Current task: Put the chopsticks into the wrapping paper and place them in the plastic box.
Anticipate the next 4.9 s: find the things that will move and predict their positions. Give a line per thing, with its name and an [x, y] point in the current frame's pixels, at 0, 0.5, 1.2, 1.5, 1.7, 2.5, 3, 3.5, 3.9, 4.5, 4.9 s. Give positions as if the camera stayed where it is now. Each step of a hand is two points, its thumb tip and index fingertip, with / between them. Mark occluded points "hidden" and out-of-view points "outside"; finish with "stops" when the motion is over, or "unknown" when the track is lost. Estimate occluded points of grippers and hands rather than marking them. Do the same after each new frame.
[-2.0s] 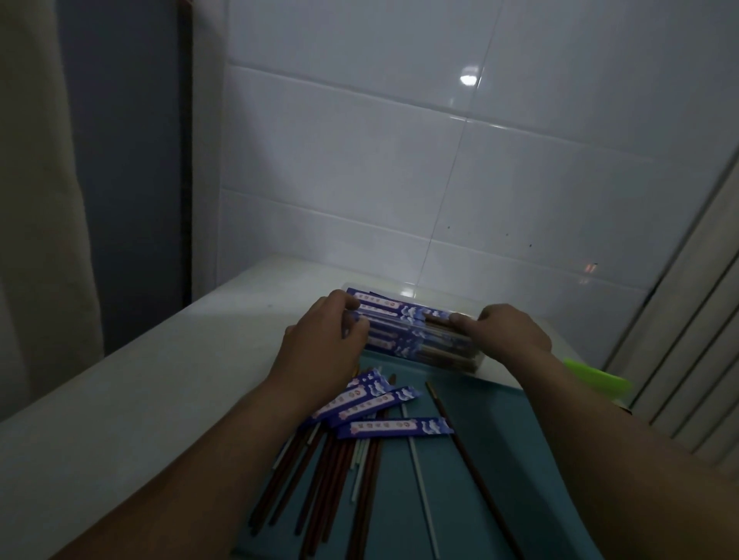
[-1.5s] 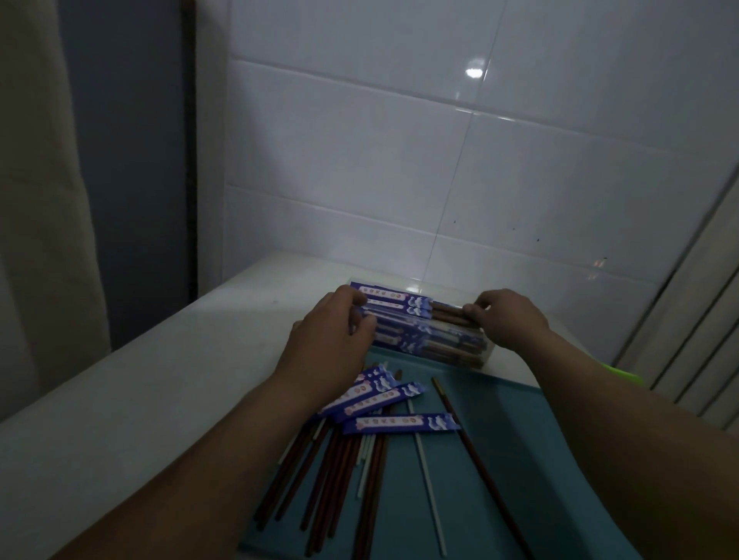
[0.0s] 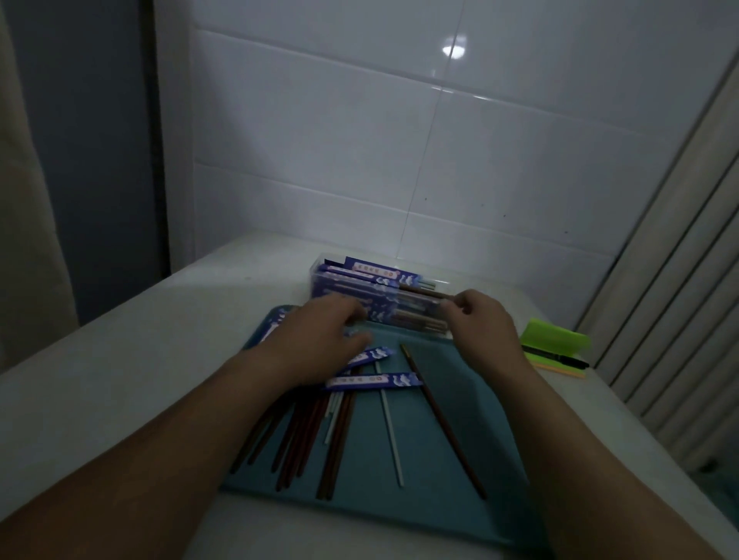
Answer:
blue paper chopstick sleeve: [360, 359] [379, 362] [360, 341] [354, 340] [355, 341] [356, 339] [359, 337] [365, 340] [411, 359] [402, 338] [402, 347]
red-brown gold-tipped chopstick pair: [337, 436] [337, 436] [337, 436] [360, 440] [401, 442] [415, 450] [440, 437] [442, 405] [457, 333] [457, 328] [453, 346]
dark brown single chopstick: [441, 416] [433, 398] [416, 436] [366, 434] [388, 447] [396, 412] [415, 425] stops
pale green chopstick pair: [389, 425] [389, 425] [395, 428] [404, 463] [421, 454] hidden hidden [455, 433] stops
left hand: [372, 331]/[365, 315] [372, 368]/[366, 361] [359, 357]/[338, 349] [353, 354]/[334, 351] [352, 356]/[335, 354] [356, 351]/[340, 352] [358, 349]/[342, 351] [365, 351]/[347, 355] [425, 377]/[404, 392] [414, 349]/[397, 384] [412, 367]/[405, 388]
right hand: [444, 301]/[447, 316] [416, 368]/[430, 379] [389, 364]/[386, 369] [359, 395]/[371, 390] [385, 397]/[395, 394] [380, 394]/[407, 406] [423, 390]/[447, 410] [429, 387]/[455, 403] [445, 325]/[435, 336] [436, 319]/[429, 329] [446, 328]/[443, 339]

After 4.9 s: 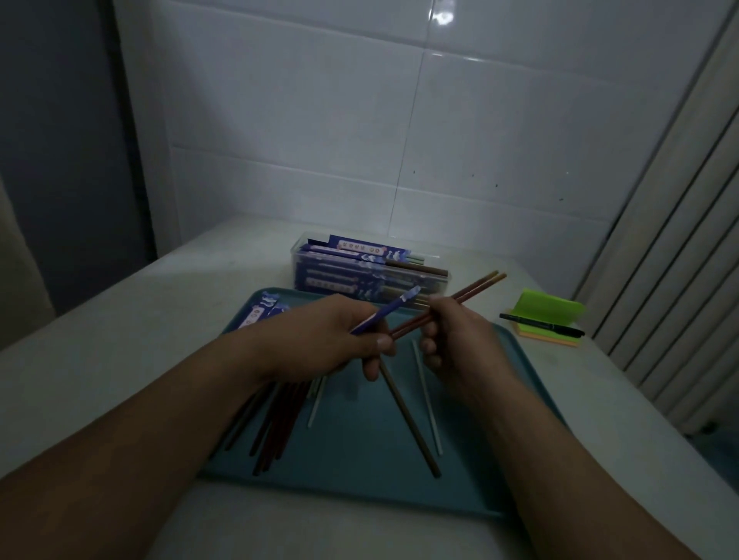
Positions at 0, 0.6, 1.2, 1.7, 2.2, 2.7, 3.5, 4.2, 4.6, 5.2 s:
blue paper chopstick sleeve: [375, 316] [377, 303] [365, 325] [367, 320] [371, 314] [373, 315] [359, 330] [381, 251] [355, 245] [337, 249]
red-brown gold-tipped chopstick pair: [433, 314] [483, 282] [488, 274] [493, 277] [460, 278] [421, 296] [402, 322] [430, 262] [394, 245] [402, 254]
left hand: [391, 339]/[384, 360] [377, 313]/[384, 312] [393, 337]/[352, 340] [397, 330]/[371, 339] [394, 321]/[372, 333] [379, 317]/[359, 336] [388, 338]/[363, 338] [309, 253]/[311, 245] stops
right hand: [429, 298]/[426, 309] [458, 284]/[452, 297] [466, 269]/[461, 284] [472, 270]/[470, 287] [426, 277]/[419, 290] [410, 288]/[398, 303] [441, 298]/[436, 309] [481, 270]/[477, 268] [424, 237]/[432, 253] [335, 257]/[350, 245]

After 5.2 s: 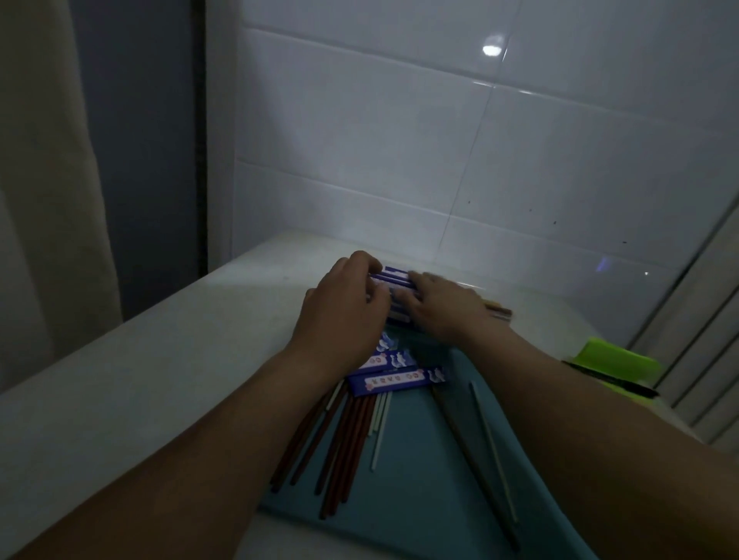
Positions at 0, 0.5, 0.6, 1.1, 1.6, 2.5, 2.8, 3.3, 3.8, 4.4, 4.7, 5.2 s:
blue paper chopstick sleeve: [395, 277] [414, 278] [414, 278] [414, 278] hidden hidden hidden hidden hidden hidden hidden hidden
blue paper chopstick sleeve: [398, 380] [398, 380] [398, 380] [420, 381] [405, 314] [437, 324] [437, 328] [433, 330] [434, 331] [436, 331] [437, 331] [440, 352]
pale green chopstick pair: [493, 450] [493, 450] [493, 450] [493, 450] [493, 450] hidden hidden [503, 441] [487, 425] [487, 418] [530, 345] [509, 356]
pale green chopstick pair: [379, 423] [379, 423] [379, 423] [379, 423] [379, 423] [422, 392] [421, 403] [434, 439] stops
left hand: [382, 278]/[383, 269] [399, 325]/[395, 325] [410, 340]/[405, 328] [417, 382]/[413, 365] [397, 329]/[389, 322] [422, 334]/[412, 361] [422, 341]/[411, 366] [423, 335]/[407, 361] [422, 340]/[407, 363] [427, 341]/[410, 365] [431, 338]/[411, 362] [442, 364]/[430, 360]
right hand: [396, 286]/[408, 274] [467, 277]/[474, 262] [502, 294]/[504, 283] [469, 375]/[477, 388] [385, 417]/[387, 409] [421, 411]/[424, 400] [412, 412]/[422, 404] [484, 391]/[519, 423] [475, 425]/[511, 426] [474, 416]/[502, 419] [518, 341]/[534, 358] [501, 350]/[498, 364]

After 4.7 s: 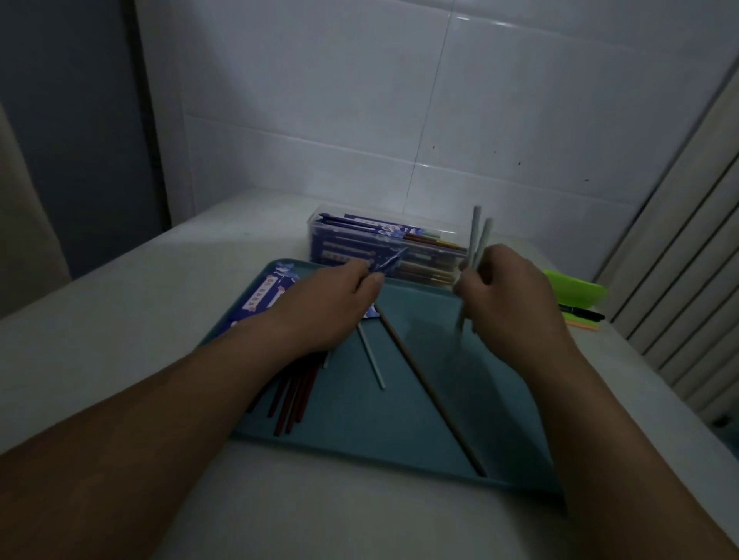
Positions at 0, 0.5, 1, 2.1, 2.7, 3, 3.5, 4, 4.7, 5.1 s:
blue paper chopstick sleeve: [382, 264] [388, 285] [384, 294] [395, 295] [390, 299] [397, 300] [399, 303] [396, 296] [388, 277] [412, 216]
pale green chopstick pair: [471, 271] [454, 285] [502, 264] [438, 285] [429, 297] [427, 300] [428, 301] [425, 298] [420, 283] [436, 221]
left hand: [380, 274]/[361, 297] [392, 297]/[382, 295] [391, 306]/[392, 285] [396, 293]/[387, 299] [390, 297]/[382, 301] [396, 297]/[387, 301] [398, 300]/[389, 304] [408, 309]/[404, 286] [395, 277]/[393, 240] [311, 218]/[309, 198]
right hand: [462, 270]/[476, 284] [447, 280]/[446, 294] [491, 256]/[483, 265] [440, 266]/[436, 277] [466, 274]/[466, 270] [438, 281]/[457, 262] [445, 261]/[414, 267] [431, 285]/[428, 293] [431, 287]/[426, 293] [457, 237]/[453, 235]

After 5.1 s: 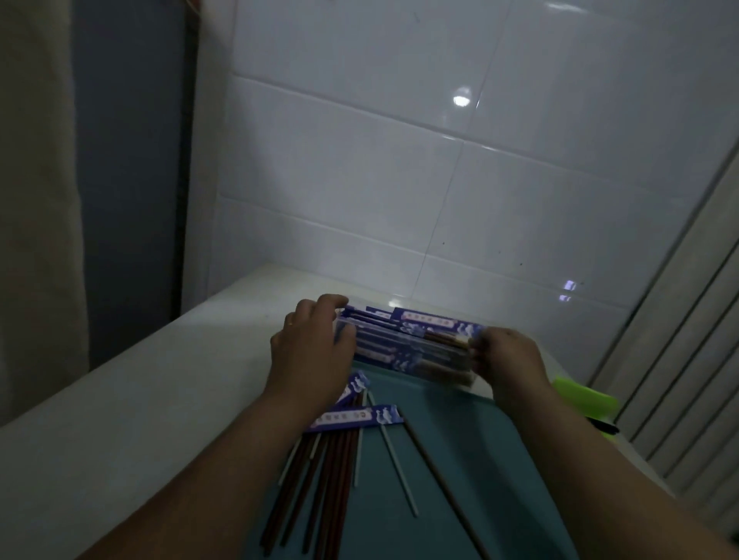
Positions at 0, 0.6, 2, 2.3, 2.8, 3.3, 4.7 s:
blue paper chopstick sleeve: [436, 322] [414, 321] [414, 327] [414, 327] [414, 327] [414, 327] hidden
blue paper chopstick sleeve: [352, 418] [352, 418] [367, 356] [367, 357] [380, 360] [418, 388] [420, 388]
pale green chopstick pair: [393, 456] [393, 456] [380, 461] [385, 471] [401, 489] [449, 409] [471, 399]
left hand: [346, 322]/[344, 301] [346, 320]/[347, 303] [358, 361]/[355, 367] [359, 363]/[354, 372] [370, 365]/[365, 375] [425, 397]/[403, 411] [435, 416]/[423, 437]
right hand: [477, 343]/[473, 342] [479, 324]/[478, 327] [369, 408]/[388, 422] [361, 420]/[366, 404] [370, 433]/[368, 402] [461, 398]/[456, 398] [465, 381]/[466, 394]

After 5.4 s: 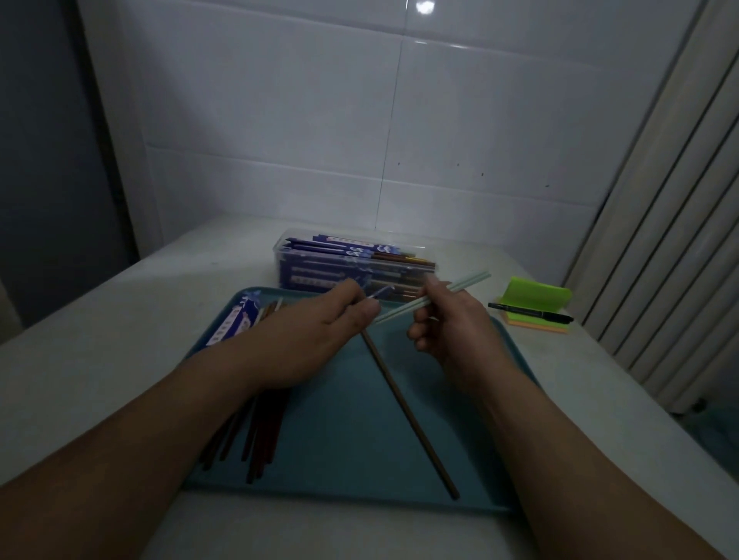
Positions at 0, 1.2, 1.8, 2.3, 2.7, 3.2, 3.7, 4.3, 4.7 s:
blue paper chopstick sleeve: [372, 296] [369, 313] [360, 322] [364, 326] [358, 323] [355, 309] [356, 312] [374, 250] [357, 234]
pale green chopstick pair: [427, 300] [412, 296] [389, 314] [391, 320] [390, 320] [390, 306] [379, 310] [403, 252] [387, 234]
left hand: [377, 304]/[360, 324] [365, 311]/[354, 322] [356, 317]/[346, 328] [362, 321]/[352, 330] [366, 336]/[365, 314] [351, 313]/[358, 284] [353, 313]/[363, 285] [274, 240]/[279, 225] [269, 249]/[282, 233]
right hand: [427, 279]/[419, 295] [411, 277]/[400, 293] [415, 292]/[392, 305] [399, 290]/[374, 311] [402, 307]/[397, 324] [408, 298]/[403, 309] [386, 301]/[375, 311] [421, 261]/[417, 260] [401, 227]/[411, 236]

